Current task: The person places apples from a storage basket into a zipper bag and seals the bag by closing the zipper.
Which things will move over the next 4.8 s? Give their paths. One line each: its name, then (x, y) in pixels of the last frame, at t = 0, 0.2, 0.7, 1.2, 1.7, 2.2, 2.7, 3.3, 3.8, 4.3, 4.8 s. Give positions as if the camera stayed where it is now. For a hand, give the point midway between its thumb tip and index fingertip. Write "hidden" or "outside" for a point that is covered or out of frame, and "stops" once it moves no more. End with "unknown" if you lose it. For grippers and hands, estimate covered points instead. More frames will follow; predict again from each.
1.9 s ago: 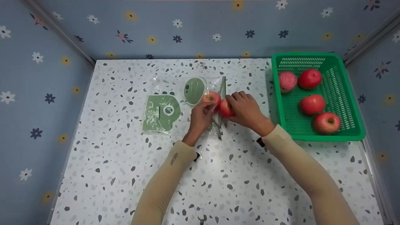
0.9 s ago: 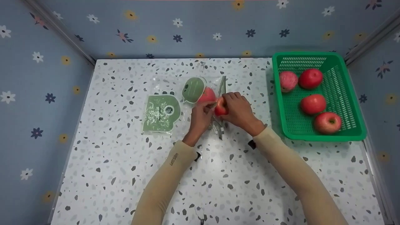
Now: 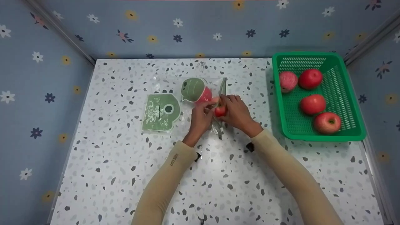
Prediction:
red apple: (220, 107) (219, 106) (213, 104) (208, 102) stops
right hand: (215, 104) (216, 103) (211, 101) (210, 99) (222, 99) (247, 94) (269, 92) (295, 99) (314, 106) (318, 111) (320, 117)

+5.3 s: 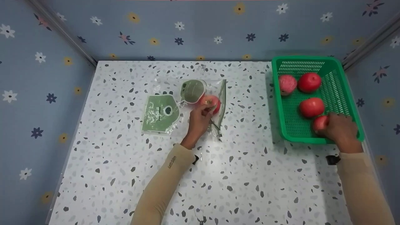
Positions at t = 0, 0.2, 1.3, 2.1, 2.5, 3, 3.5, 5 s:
red apple with yellowish top: (324, 125) (325, 125) (320, 112) (303, 104) (293, 102) (280, 101) (266, 102) (230, 110)
right hand: (318, 124) (319, 122) (316, 108) (298, 99) (288, 97) (274, 95) (260, 98) (224, 106)

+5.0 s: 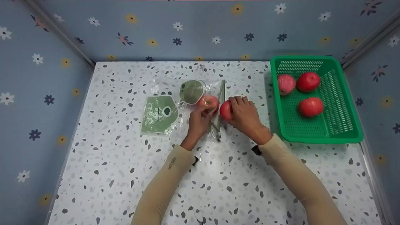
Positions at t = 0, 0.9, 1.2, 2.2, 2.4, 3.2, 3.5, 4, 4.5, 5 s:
red apple: (209, 104) (206, 103) (203, 102) (196, 101) (196, 101) (191, 101) stops
red apple with yellowish top: (229, 111) (223, 110) (221, 109) (216, 108) (216, 107) (211, 100) stops
right hand: (223, 106) (216, 106) (215, 103) (212, 105) (213, 104) (211, 99) (212, 99) (221, 98) (233, 98) (252, 94)

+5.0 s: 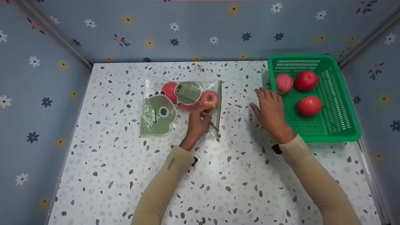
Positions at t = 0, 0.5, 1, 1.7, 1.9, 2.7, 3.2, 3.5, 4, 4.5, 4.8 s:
orange-red apple: (309, 106) (309, 106) (308, 106) (307, 105) (307, 105) (308, 107) (306, 111) (307, 112) (307, 114) (306, 108) (303, 102)
right hand: (249, 94) (272, 93) (289, 94) (301, 98) (304, 99) (305, 103) (303, 107) (301, 108) (302, 112) (301, 105) (298, 100)

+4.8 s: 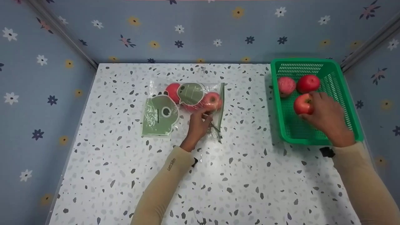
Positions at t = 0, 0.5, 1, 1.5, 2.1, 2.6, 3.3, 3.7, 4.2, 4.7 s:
orange-red apple: (305, 105) (297, 100) (279, 98) (258, 104) (243, 109) (232, 112) (226, 114) (224, 114) (220, 113) (218, 113)
right hand: (300, 103) (292, 98) (274, 96) (253, 103) (237, 108) (227, 111) (220, 112) (218, 111) (214, 108) (212, 108)

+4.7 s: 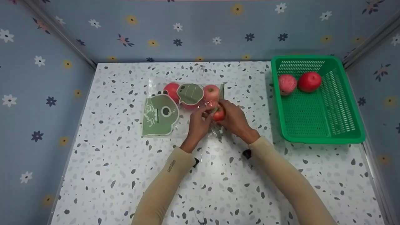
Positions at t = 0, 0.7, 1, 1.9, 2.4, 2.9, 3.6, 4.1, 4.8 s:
orange-red apple: (217, 112) (216, 114) (213, 114) (207, 114) stops
right hand: (212, 107) (213, 111) (211, 111) (207, 111) (228, 109) (246, 105) (281, 89) (286, 80) (282, 78)

